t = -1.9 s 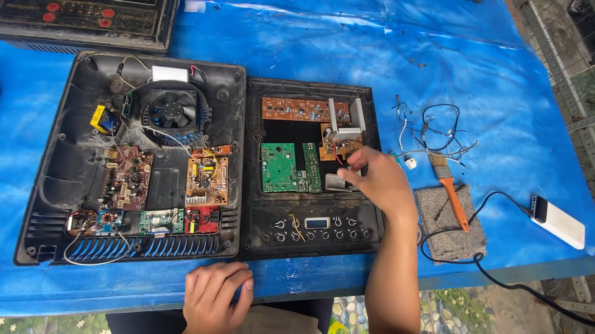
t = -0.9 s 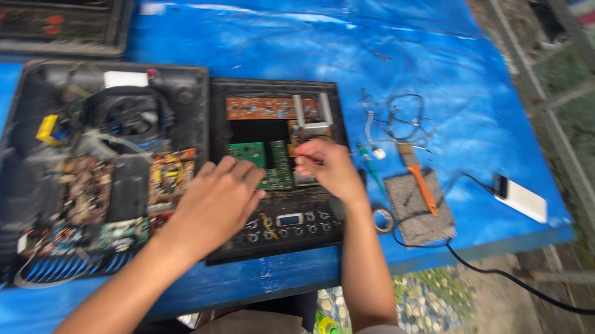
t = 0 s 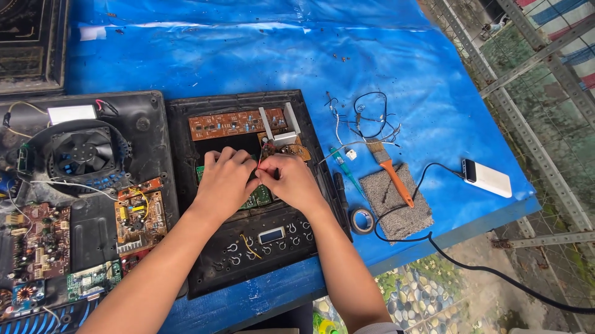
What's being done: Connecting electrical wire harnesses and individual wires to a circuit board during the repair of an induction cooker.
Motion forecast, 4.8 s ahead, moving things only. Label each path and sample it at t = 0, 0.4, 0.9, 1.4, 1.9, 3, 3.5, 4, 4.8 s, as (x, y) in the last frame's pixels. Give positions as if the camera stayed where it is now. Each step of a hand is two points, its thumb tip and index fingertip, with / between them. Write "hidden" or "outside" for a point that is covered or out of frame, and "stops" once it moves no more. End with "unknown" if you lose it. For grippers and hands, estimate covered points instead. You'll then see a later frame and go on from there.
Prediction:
red and black wire harness: (259, 161) (261, 160) (264, 154) (267, 152) (262, 155) (266, 153) (261, 160) stops
left hand: (256, 179)/(251, 170) (251, 177)/(248, 179) (253, 171)/(251, 173) (261, 173)/(254, 170) (256, 163)/(253, 161) (256, 160)/(260, 162) (257, 165)/(256, 161) stops
right hand: (260, 174)/(259, 176) (260, 171)/(261, 176) (262, 164)/(261, 168) (265, 160)/(265, 169) (275, 157)/(256, 147) (271, 155)/(269, 150) (267, 158)/(262, 158) stops

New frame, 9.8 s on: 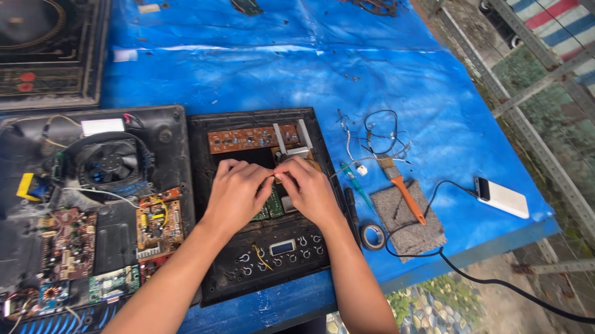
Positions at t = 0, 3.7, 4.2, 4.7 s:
red and black wire harness: (274, 173) (284, 168) stops

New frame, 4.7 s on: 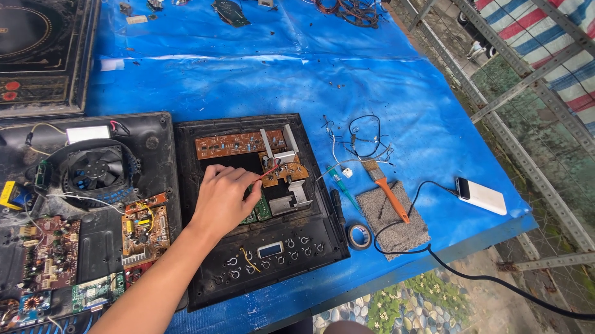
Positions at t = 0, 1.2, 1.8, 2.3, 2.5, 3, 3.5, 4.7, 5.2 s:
red and black wire harness: (268, 173) (256, 179) (257, 180) (257, 181) (257, 181) (257, 179) stops
left hand: (257, 182)/(257, 183) (248, 183)/(247, 184) (249, 185)/(248, 190) (250, 185)/(247, 191) (250, 184)/(247, 191) (250, 183)/(247, 190) (251, 181)/(248, 188) stops

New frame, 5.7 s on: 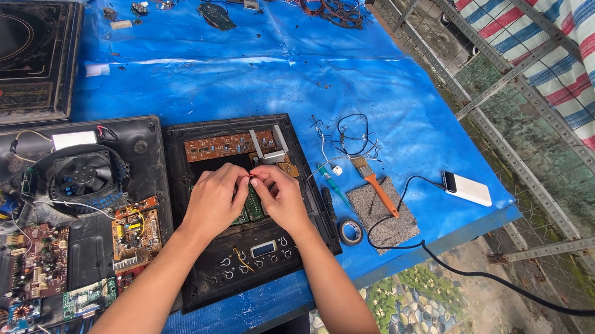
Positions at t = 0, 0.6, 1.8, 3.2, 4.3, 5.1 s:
left hand: (244, 178)/(245, 184) (245, 181)/(248, 186) (248, 182)/(251, 172) (245, 181)/(247, 183) (243, 176)/(249, 179) (245, 178)/(252, 177)

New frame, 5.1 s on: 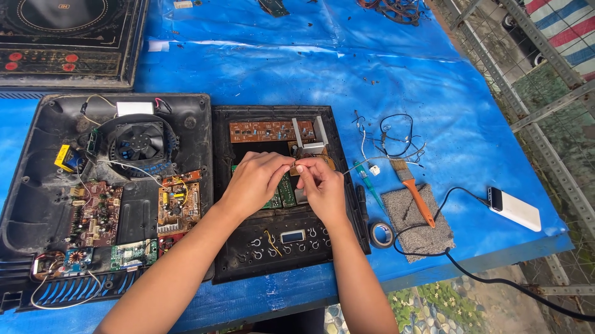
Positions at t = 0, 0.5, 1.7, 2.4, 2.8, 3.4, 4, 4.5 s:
left hand: (287, 165)/(293, 165) (289, 168)/(295, 170) (284, 167)/(284, 171) (287, 166)/(286, 172) (286, 168)/(283, 178) (281, 169)/(278, 180) stops
right hand: (300, 168)/(296, 166) (299, 169)/(294, 166) (297, 169)/(304, 163) (294, 169)/(289, 176) (291, 173)/(288, 176) (288, 176)/(286, 176) (296, 169)/(287, 174) (294, 169)/(290, 178)

